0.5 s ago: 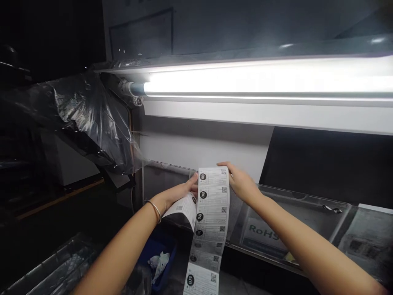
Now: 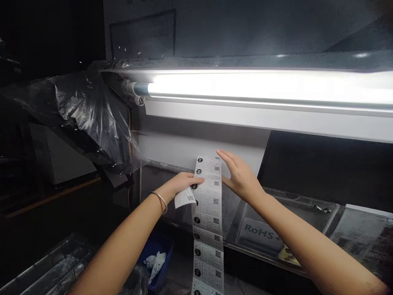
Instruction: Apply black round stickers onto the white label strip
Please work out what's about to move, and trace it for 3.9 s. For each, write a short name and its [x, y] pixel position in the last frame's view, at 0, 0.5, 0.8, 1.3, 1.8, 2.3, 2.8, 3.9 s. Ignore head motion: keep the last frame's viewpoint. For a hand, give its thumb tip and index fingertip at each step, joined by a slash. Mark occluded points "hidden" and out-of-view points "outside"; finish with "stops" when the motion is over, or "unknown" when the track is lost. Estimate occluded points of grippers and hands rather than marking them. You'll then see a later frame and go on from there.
long white label strip: [208, 228] [194, 237] [201, 229] [195, 229] [182, 237] [208, 246] stops
short white label piece: [185, 197] [170, 228] [173, 205] [176, 206] [176, 215] [162, 257] hidden hidden
left hand: [208, 179]/[205, 183] [201, 212]/[199, 214] [197, 179]/[199, 185] [197, 180]/[197, 184] [195, 190]/[194, 196] [182, 209]/[184, 203] unknown
right hand: [221, 173]/[215, 155] [222, 174]/[216, 171] [219, 174]/[210, 164] [214, 175]/[212, 167] [219, 179]/[212, 169] [232, 222]/[217, 202] outside unknown

